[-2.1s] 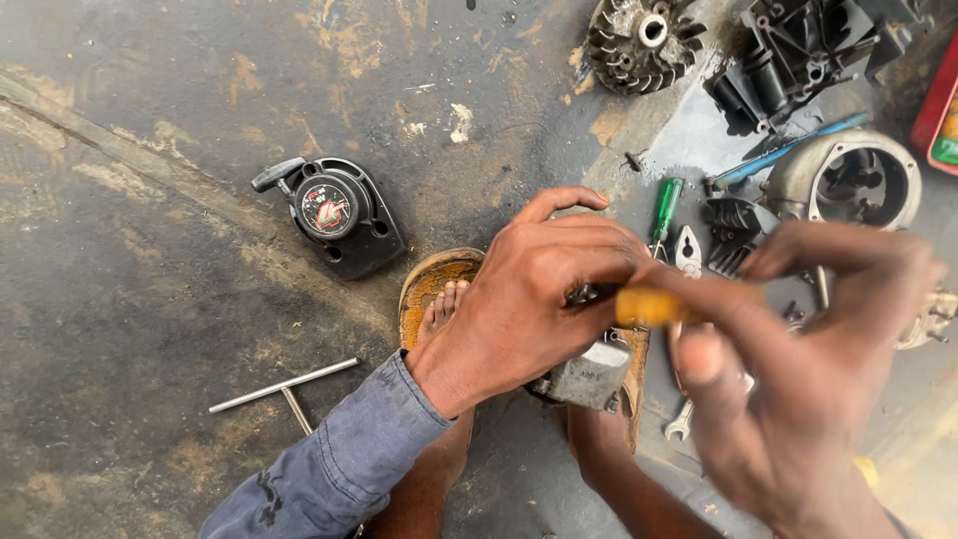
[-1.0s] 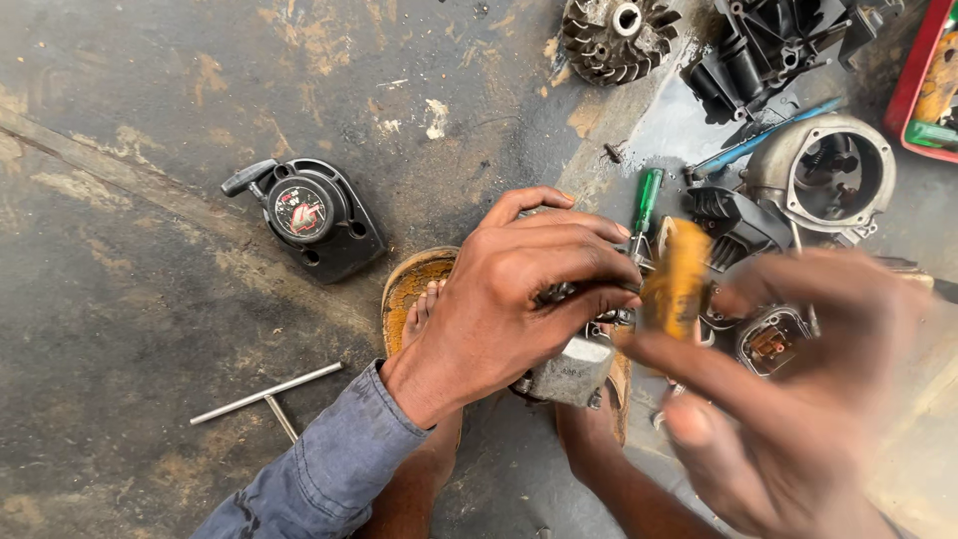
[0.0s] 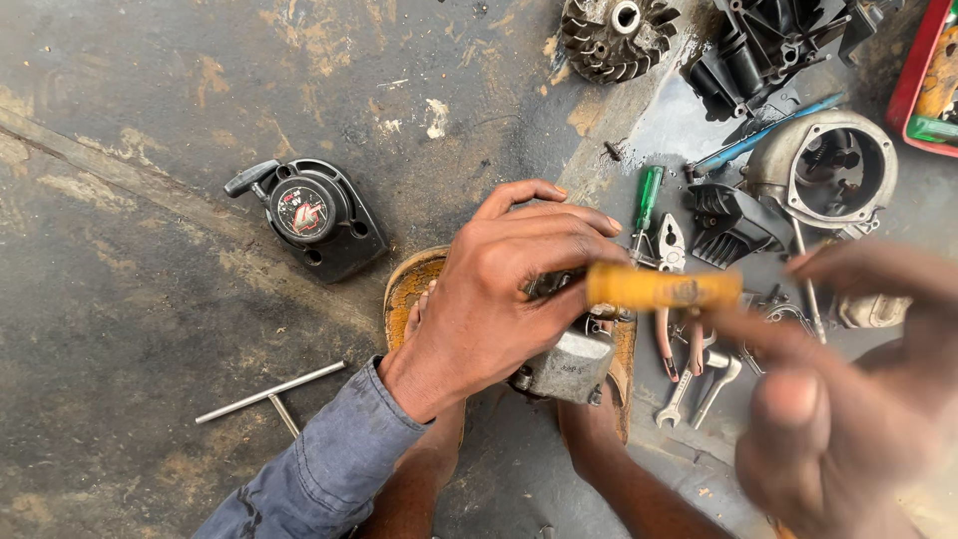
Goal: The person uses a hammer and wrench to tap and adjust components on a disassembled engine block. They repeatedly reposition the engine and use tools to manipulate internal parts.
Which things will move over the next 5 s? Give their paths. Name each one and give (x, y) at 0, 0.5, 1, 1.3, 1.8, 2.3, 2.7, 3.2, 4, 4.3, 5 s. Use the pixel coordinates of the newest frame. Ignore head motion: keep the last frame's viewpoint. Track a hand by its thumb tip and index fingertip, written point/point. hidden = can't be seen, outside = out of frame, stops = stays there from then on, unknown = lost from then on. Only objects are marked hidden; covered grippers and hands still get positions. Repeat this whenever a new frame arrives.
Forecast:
yellow T-handle wrench: (662, 289) (678, 285) (660, 288) (699, 294) (656, 284) (655, 269) (667, 272) (646, 276) (667, 278) (669, 275) (662, 272)
right hand: (744, 362)/(714, 298) (725, 266)/(686, 192) (761, 375)/(691, 288) (718, 359)/(669, 293) (712, 365)/(691, 296) (670, 368)/(673, 320) (654, 382)/(668, 313) (706, 351)/(711, 293) (756, 361)/(714, 267) (739, 319)/(710, 239) (749, 335)/(726, 281)

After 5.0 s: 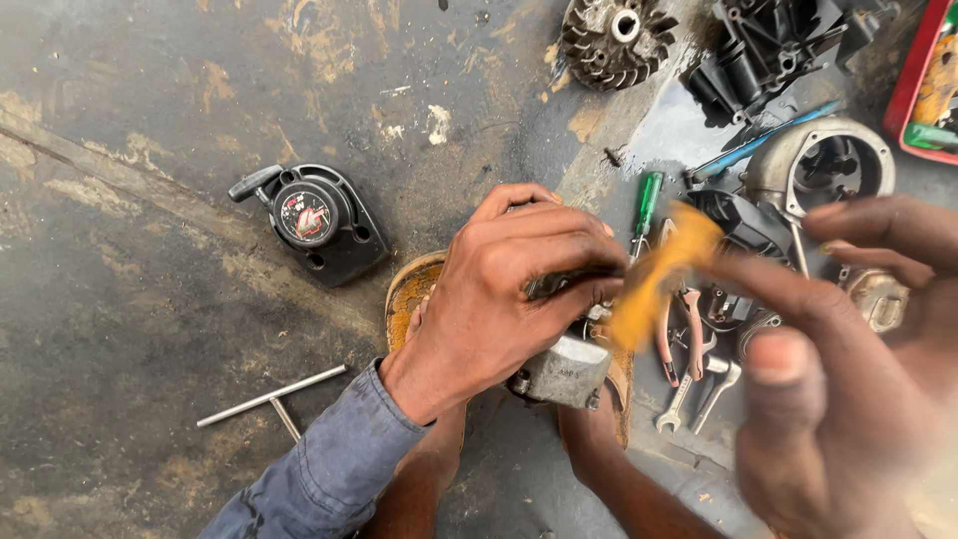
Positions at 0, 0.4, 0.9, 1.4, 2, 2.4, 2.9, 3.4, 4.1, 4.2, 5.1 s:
yellow T-handle wrench: (659, 279) (691, 309) (652, 301) (654, 282) (679, 287) (673, 289) (685, 289) (639, 345) (639, 363) (634, 379) (554, 360)
metal engine block: (570, 337) (577, 337) (567, 343) (573, 338) (575, 337) (573, 335) (574, 345) (589, 291) (588, 297) (580, 308) (553, 303)
left hand: (625, 300)/(619, 274) (634, 305)/(632, 278) (620, 301)/(621, 281) (620, 297)/(619, 272) (631, 304)/(628, 281) (616, 294)/(619, 265) (616, 287)/(640, 266) (577, 335)/(619, 316) (574, 356)/(598, 321) (559, 378)/(588, 290) (506, 366)/(534, 199)
right hand: (743, 341)/(722, 288) (710, 332)/(666, 266) (722, 364)/(698, 278) (758, 364)/(713, 288) (728, 415)/(705, 350) (658, 354)/(676, 287) (873, 383)/(782, 389) (647, 371)/(672, 309) (626, 381)/(660, 325) (613, 397)/(635, 322) (565, 342)/(578, 347)

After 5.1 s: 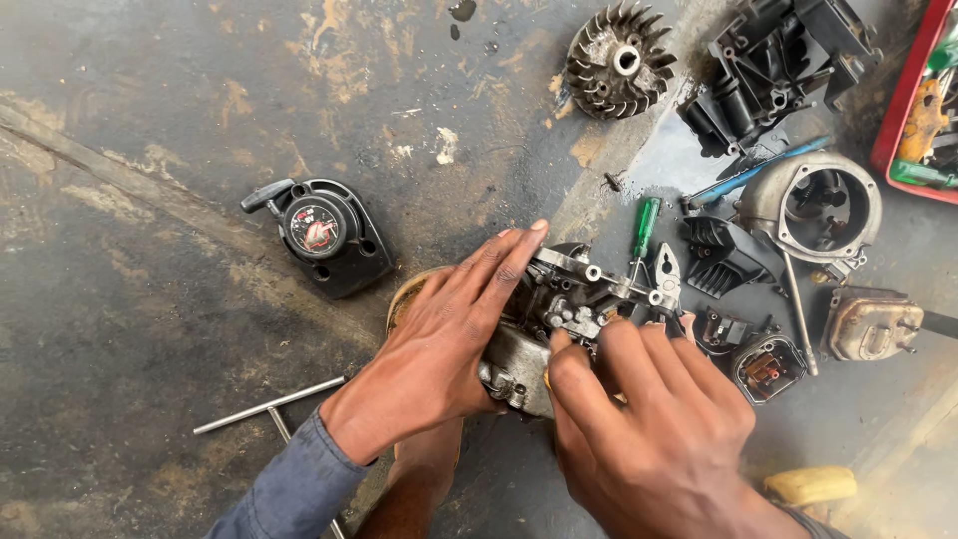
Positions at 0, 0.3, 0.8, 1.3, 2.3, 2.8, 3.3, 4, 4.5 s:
yellow T-handle wrench: (551, 377) (550, 367) (565, 376) (562, 350) hidden hidden hidden (627, 401) (625, 386)
metal engine block: (551, 322) (545, 328) (558, 329) (554, 332) (556, 331) (545, 336) (550, 338) (554, 347) (561, 334)
left hand: (503, 383)/(535, 222) (512, 394)/(532, 227) (515, 399)/(541, 234) (508, 402)/(534, 239) (513, 392)/(551, 242) (509, 410)/(549, 244) (517, 427)/(561, 241) (521, 417)/(554, 236) (567, 418)/(603, 356)
right hand: (562, 360)/(575, 366) (574, 377)/(568, 357) (592, 383)/(590, 367) (573, 389)/(577, 376) (578, 384)/(573, 364) (542, 397)/(569, 404) (532, 438)/(574, 397) (610, 452)/(526, 389) (656, 492)/(574, 425)

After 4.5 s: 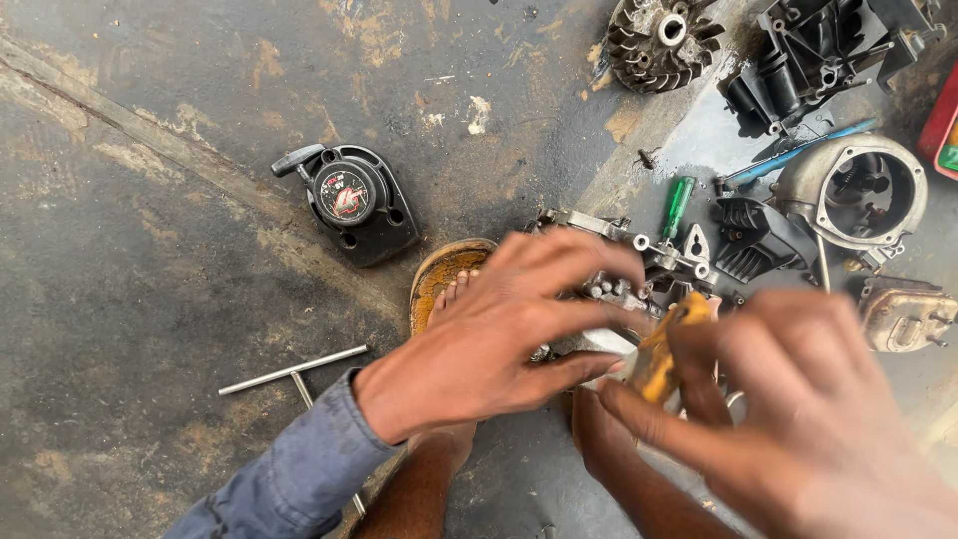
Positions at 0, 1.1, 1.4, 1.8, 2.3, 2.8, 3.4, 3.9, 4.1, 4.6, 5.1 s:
yellow T-handle wrench: (666, 352) (664, 354) (657, 338) (661, 361) (651, 360) (666, 360) (654, 341) (612, 271) (563, 228) (523, 213) (471, 233)
metal engine block: (602, 299) (610, 283) (610, 279) (616, 285) (617, 283) (625, 301) (621, 340) (614, 304) (602, 278) (590, 266) (569, 258)
left hand: (603, 383)/(645, 322) (608, 357)/(631, 331) (607, 352)/(642, 321) (605, 359)/(643, 321) (607, 361)/(634, 340) (609, 349)/(634, 323) (617, 362)/(611, 335) (600, 304)/(586, 285) (572, 271)/(580, 248) (573, 252)/(609, 212) (558, 296)/(556, 167)
right hand: (692, 456)/(615, 386) (670, 404)/(696, 332) (623, 446)/(649, 368) (616, 490)/(623, 416) (626, 425)/(693, 333) (654, 465)/(643, 436) (707, 408)/(737, 359) (602, 384)/(703, 252) (596, 376)/(682, 220) (622, 347)/(643, 246) (631, 335)/(649, 265)

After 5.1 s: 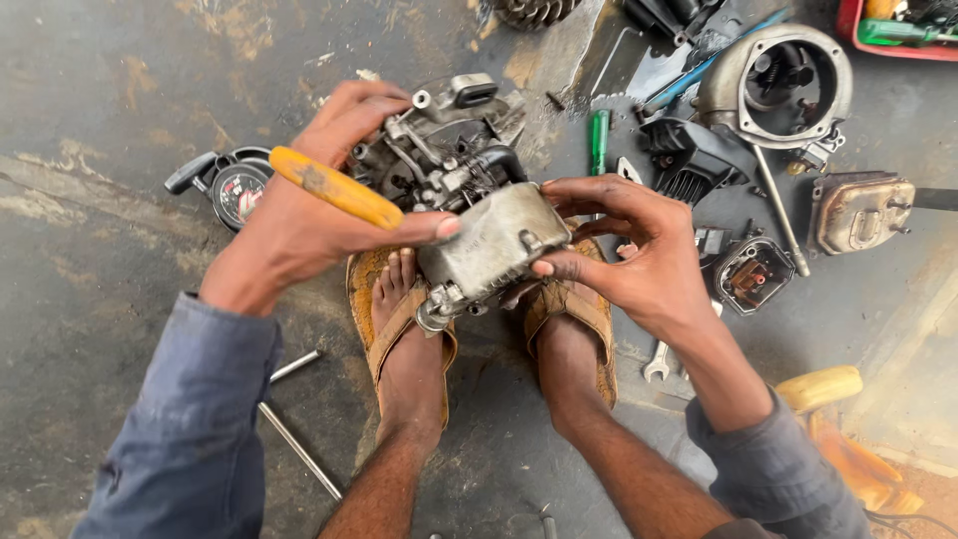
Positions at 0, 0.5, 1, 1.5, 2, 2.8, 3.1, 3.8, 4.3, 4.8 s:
yellow T-handle wrench: (337, 189) (343, 141) (283, 163) (289, 140) (311, 158) (351, 155) (365, 179) (373, 185) (377, 213) (396, 178)
metal engine block: (457, 198) (479, 182) (452, 188) (467, 184) (472, 186) (490, 184) (492, 190) (494, 190) (493, 196) (498, 190)
silver ratchet socket wrench: (693, 348) (693, 348) (693, 348) (699, 331) (676, 366) (591, 299) (584, 305) (590, 311) (583, 313) (612, 246)
left hand: (451, 239)/(419, 100) (456, 211)/(450, 133) (426, 202)/(415, 131) (434, 190)/(424, 123) (444, 199)/(432, 127) (470, 198)/(448, 133) (471, 210)/(445, 139) (476, 213)/(446, 145) (473, 224)/(446, 160) (477, 209)/(442, 155)
right hand: (542, 267)/(549, 189) (560, 244)/(566, 179) (630, 299)/(632, 284) (682, 337)/(703, 304) (671, 350)/(667, 320) (591, 269)/(590, 235) (598, 261)/(578, 254) (592, 266)/(581, 262) (575, 275)/(577, 269) (612, 245)/(600, 253)

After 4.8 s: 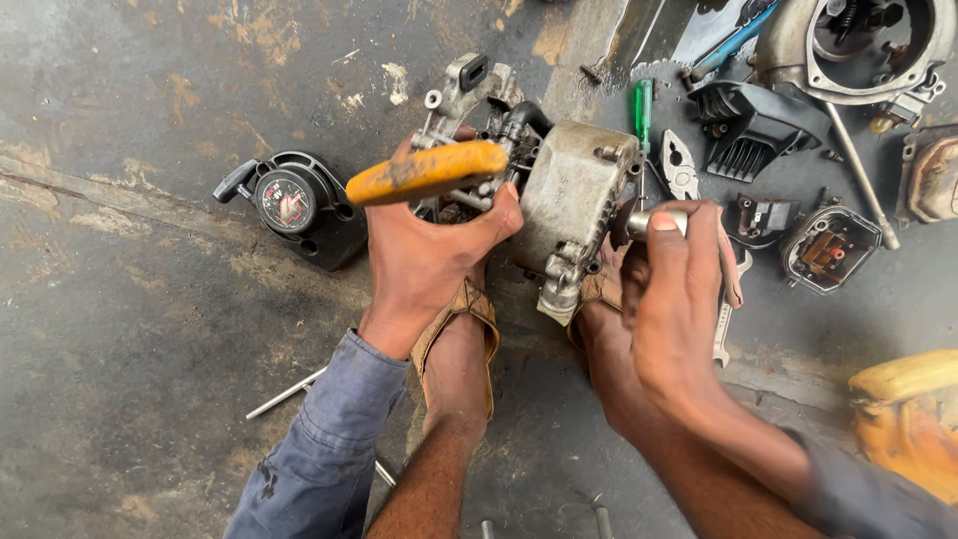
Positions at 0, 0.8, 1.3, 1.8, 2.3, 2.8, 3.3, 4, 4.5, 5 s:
yellow T-handle wrench: (428, 172) (428, 127) (420, 116) (427, 66) (413, 91) (425, 94) (448, 67) (464, 46) (483, 35) (468, 70)
metal engine block: (536, 177) (535, 163) (529, 160) (532, 148) (527, 153) (528, 156) (538, 148) (540, 145) (545, 148) (535, 156)
silver ratchet socket wrench: (666, 228) (658, 222) (653, 222) (652, 218) (653, 268) (640, 269) (650, 259) (665, 215) (664, 215) (678, 239)
left hand: (514, 199)/(474, 143) (508, 178)/(479, 119) (506, 183)/(475, 111) (511, 160)/(480, 74) (506, 169)/(469, 92) (507, 175)/(481, 102) (519, 156)/(493, 73) (525, 145)/(508, 103) (537, 139)/(499, 90) (518, 158)/(490, 100)
right hand: (666, 227)/(653, 236) (640, 226)/(661, 199) (626, 227)/(654, 202) (628, 227)/(658, 189) (650, 213)/(638, 232) (637, 220)/(637, 224) (650, 213)/(652, 222) (639, 205)/(659, 189) (652, 212)/(670, 189) (646, 262)/(660, 233)

